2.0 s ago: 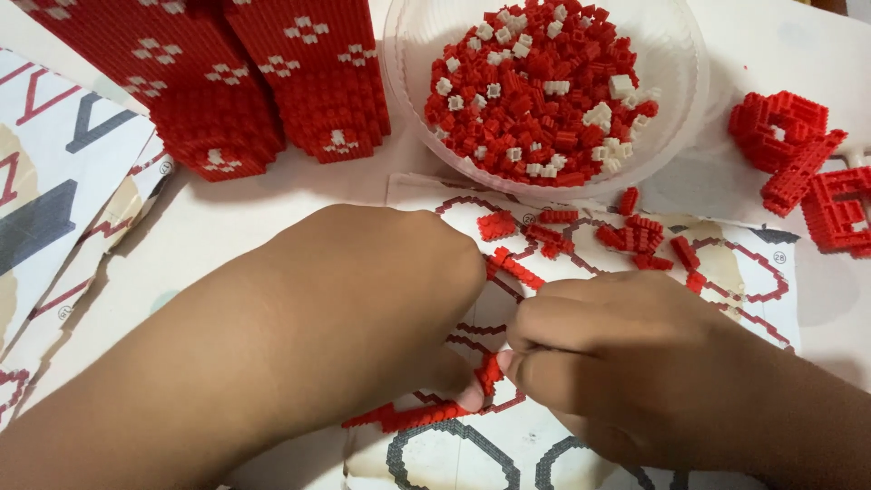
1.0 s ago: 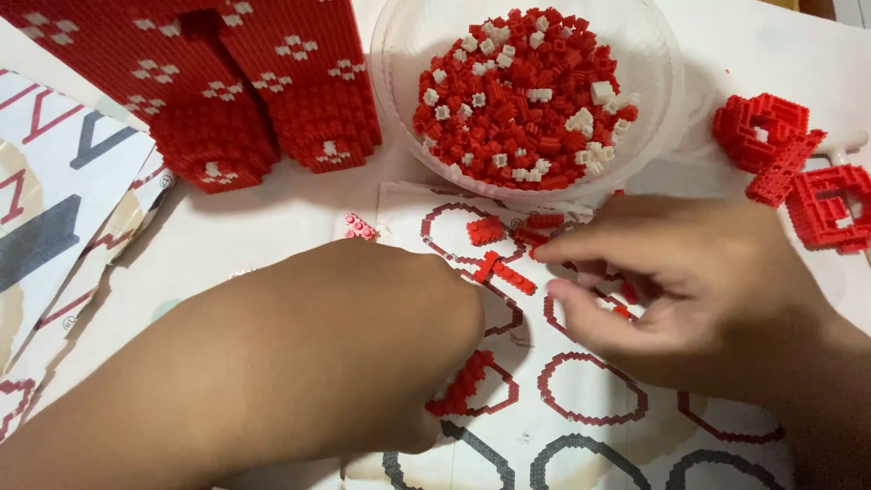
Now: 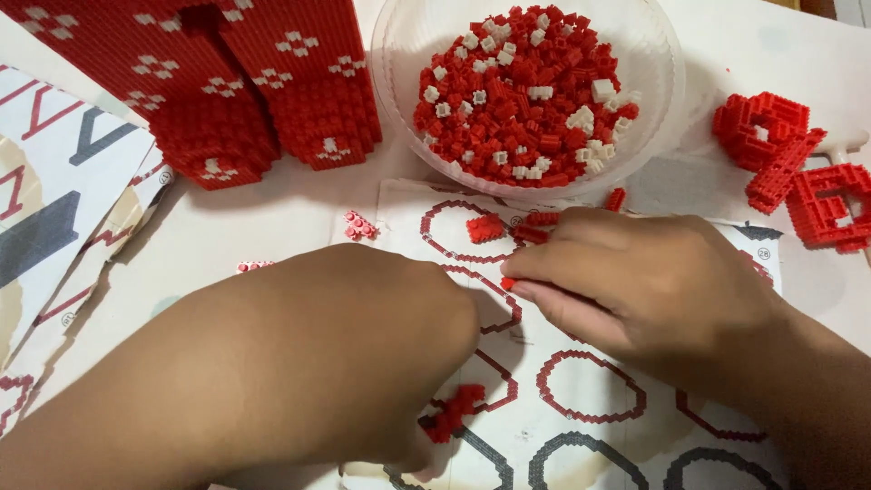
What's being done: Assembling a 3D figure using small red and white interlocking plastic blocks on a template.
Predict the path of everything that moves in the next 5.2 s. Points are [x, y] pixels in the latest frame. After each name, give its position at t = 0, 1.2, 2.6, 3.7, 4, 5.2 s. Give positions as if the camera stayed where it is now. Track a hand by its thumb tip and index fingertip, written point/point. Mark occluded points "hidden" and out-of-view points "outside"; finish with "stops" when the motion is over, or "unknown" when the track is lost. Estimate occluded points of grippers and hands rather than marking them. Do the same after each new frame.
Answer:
curved red block assembly: [449, 415] [454, 440] [454, 437] [455, 439] stops
T-shaped red block piece: [509, 283] [500, 373] [494, 397] [496, 384] [497, 382] hidden
left hand: [382, 323]/[370, 289] [470, 430]/[446, 366] [461, 419]/[454, 377] [462, 418]/[459, 386] [456, 417]/[456, 392] [466, 431]/[448, 385]
right hand: [533, 287]/[509, 269] [508, 378]/[498, 364] [518, 363]/[473, 384] [508, 382]/[471, 399] [501, 395]/[503, 394] [532, 364]/[480, 412]

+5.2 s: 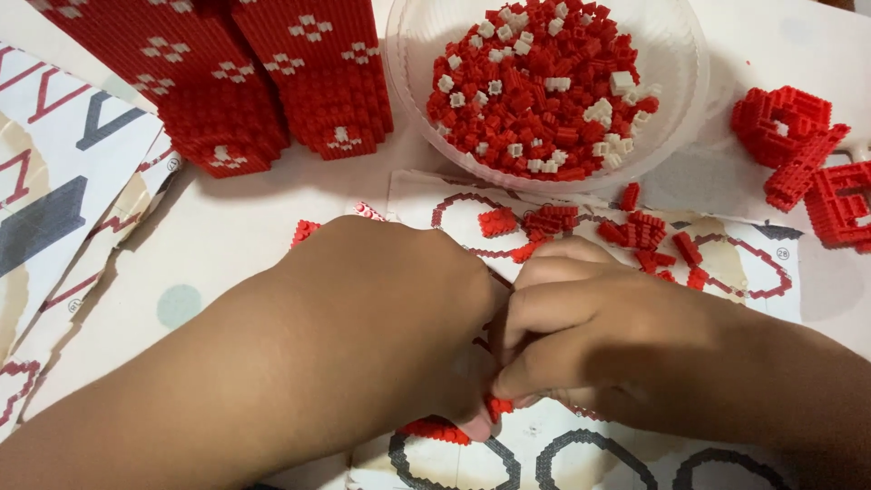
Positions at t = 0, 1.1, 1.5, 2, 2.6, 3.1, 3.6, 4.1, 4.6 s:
curved red block assembly: [461, 433] [459, 432] [460, 434] [457, 432] [458, 433] [466, 424] [467, 417] [453, 400] [461, 368]
T-shaped red block piece: hidden hidden hidden hidden hidden [490, 397] [490, 390] [476, 372] [472, 355]
left hand: [478, 420]/[460, 375] [467, 421]/[467, 379] [463, 401]/[469, 383] [468, 417]/[462, 380] [466, 407]/[454, 370] [448, 436]/[452, 352] [426, 435]/[442, 366] [430, 433]/[390, 376] [420, 386]/[381, 369]
right hand: [545, 355]/[492, 402] [513, 376]/[488, 412] [515, 376]/[489, 406] [515, 371]/[494, 403] [519, 371]/[487, 392] [558, 333]/[527, 323] [558, 335]/[528, 313] [568, 260]/[551, 243] [592, 230]/[562, 216]

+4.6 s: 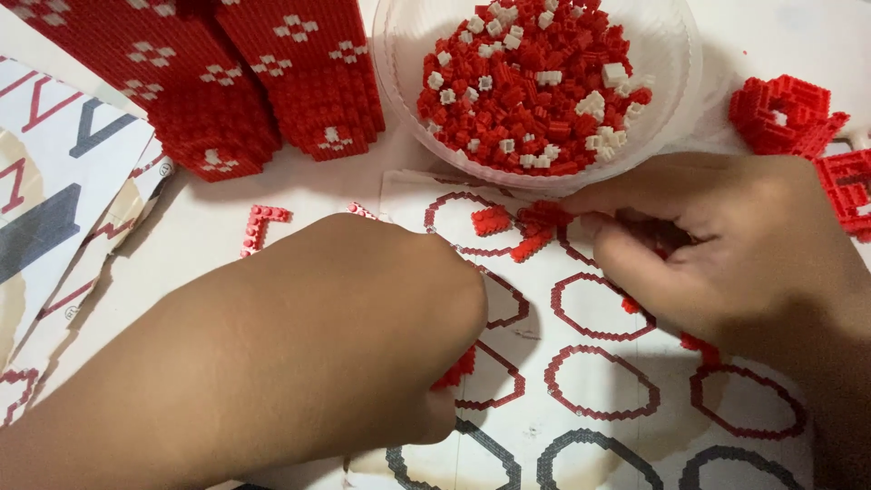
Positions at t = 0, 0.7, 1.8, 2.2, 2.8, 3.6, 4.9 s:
curved red block assembly: [457, 372] [455, 374] [461, 357] [462, 357] [454, 365] [457, 361] [431, 411]
T-shaped red block piece: [468, 358] [467, 362] [467, 336] [467, 337] [468, 338] [467, 338] [469, 359]
short straight red brick: [550, 210] [550, 210] [548, 205] [552, 203] [543, 216] [563, 213] [538, 338]
left hand: [417, 391]/[376, 374] [408, 404]/[366, 383] [468, 386]/[418, 363] [459, 390]/[434, 369] [435, 404]/[400, 370] [446, 391]/[370, 372] [442, 361]/[377, 348]
right hand: [589, 228]/[558, 214] [555, 263]/[527, 237] [586, 226]/[559, 215] [570, 247]/[547, 228] [565, 232]/[535, 203] [592, 232]/[547, 194] [550, 327]/[541, 332]

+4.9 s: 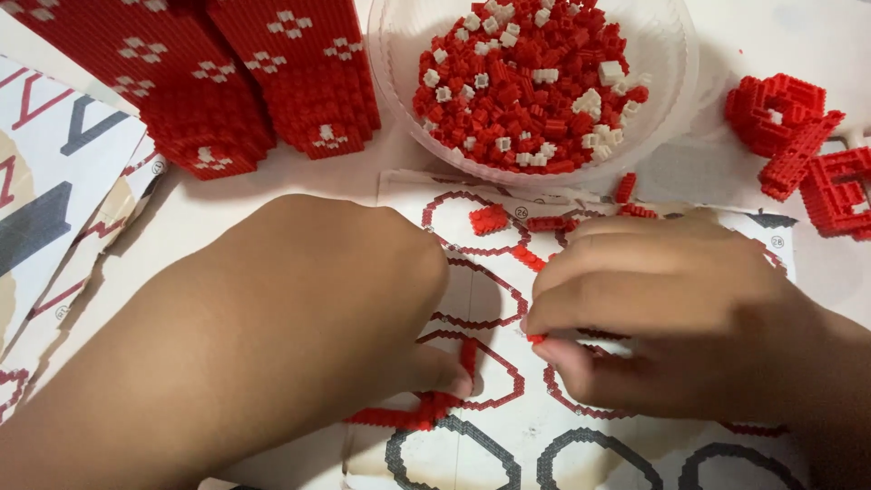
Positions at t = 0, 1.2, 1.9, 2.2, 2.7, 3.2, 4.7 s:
curved red block assembly: [430, 411] [430, 422] [426, 427] [426, 425] [427, 422] [429, 423] [428, 437]
T-shaped red block piece: [468, 358] [468, 375] [467, 376] [467, 375] [468, 375] [470, 374] hidden
short straight red brick: [538, 336] [510, 334] [495, 357] [485, 353] [486, 352] [487, 348] [488, 335]
left hand: [441, 360]/[375, 347] [431, 366]/[356, 340] [429, 388]/[460, 377] [432, 394]/[422, 360] [424, 389]/[436, 363] [446, 398]/[465, 352] [464, 430]/[458, 412]
right hand: [549, 325]/[540, 330] [533, 340]/[509, 307] [494, 369]/[501, 343] [482, 371]/[500, 341] [484, 367]/[505, 344] [487, 365]/[504, 336] [500, 357]/[499, 339]

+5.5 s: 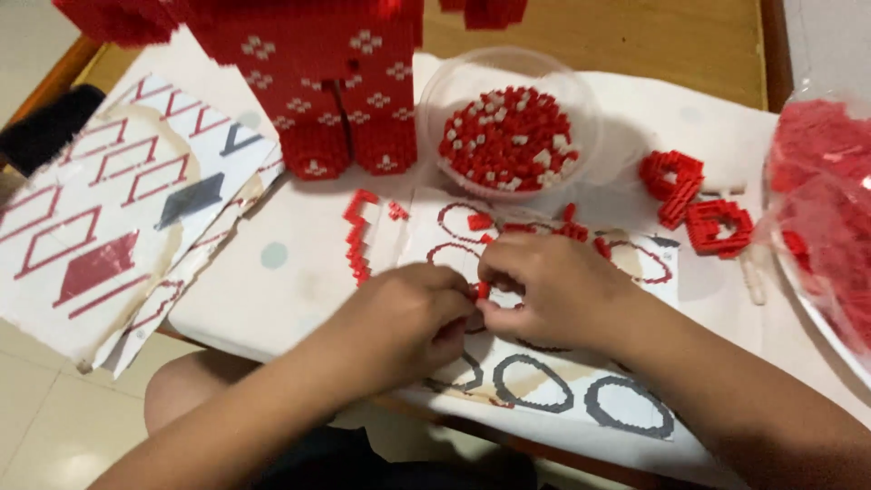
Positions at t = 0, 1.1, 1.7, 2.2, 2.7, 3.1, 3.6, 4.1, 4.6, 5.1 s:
curved red block assembly: [471, 295] [504, 275] [472, 305] [484, 307] [484, 308] [484, 303] [481, 307] [481, 310] [481, 302] [479, 316]
short straight red brick: [483, 291] [520, 274] [517, 283] [512, 286] [511, 284] [513, 282] stops
left hand: [458, 328]/[469, 321] [500, 303]/[484, 284] [454, 335]/[437, 291] [461, 330]/[454, 305] [463, 337]/[461, 309] [453, 326]/[464, 300] [453, 329]/[459, 307] [450, 334]/[456, 307] [452, 324]/[461, 303] [438, 337]/[429, 310]
right hand: [485, 305]/[497, 290] [522, 283]/[520, 262] [518, 293]/[520, 275] [509, 304]/[514, 278] [509, 304]/[511, 273] [511, 300]/[516, 272] [507, 296]/[514, 267] stops

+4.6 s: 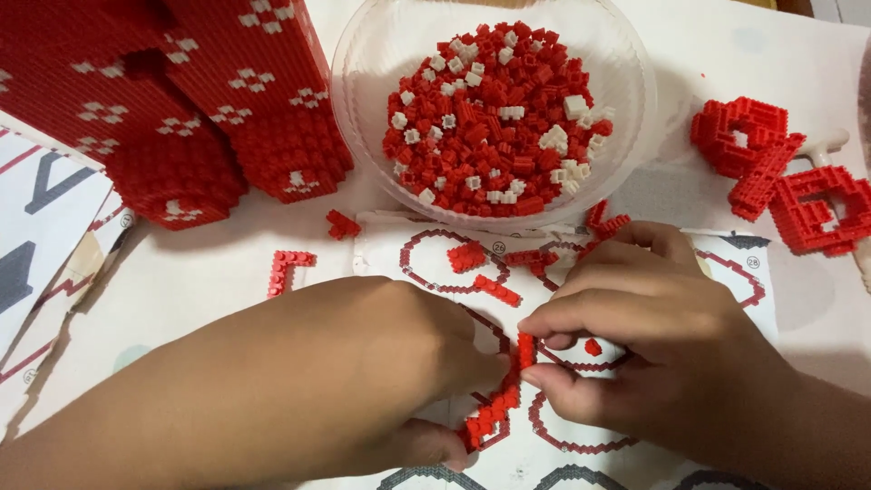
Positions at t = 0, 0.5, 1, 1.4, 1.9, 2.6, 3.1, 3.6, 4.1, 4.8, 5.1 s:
curved red block assembly: [490, 412] [489, 413] [489, 414] [487, 413] [488, 411] [486, 411] [472, 423] [435, 419] [456, 395] [451, 410] [455, 407]
T-shaped red block piece: [512, 380] [512, 381] [512, 381] [511, 382] [512, 381] [508, 381] [498, 389] [458, 394] hidden hidden hidden
short straight red brick: [527, 350] [527, 350] [524, 348] [519, 355] [522, 347] [514, 345] [507, 353] [478, 371] [475, 372] [469, 398] [470, 398]
left hand: [449, 460]/[457, 421] [429, 462]/[409, 420] [432, 460]/[415, 423] [433, 461]/[401, 419] [432, 458]/[402, 418] [431, 457]/[407, 421] [386, 447]/[391, 431] [361, 448]/[384, 428] [461, 446]/[400, 396] [445, 459]/[412, 414] [446, 458]/[413, 415]
right hand: [528, 371]/[539, 343] [525, 371]/[539, 347] [523, 380]/[533, 332] [533, 356]/[544, 382] [544, 370]/[537, 356] [542, 406]/[537, 393] [569, 387]/[524, 384] [578, 353]/[538, 360] [551, 333]/[527, 275] [571, 280]/[557, 268] [635, 260]/[581, 257]

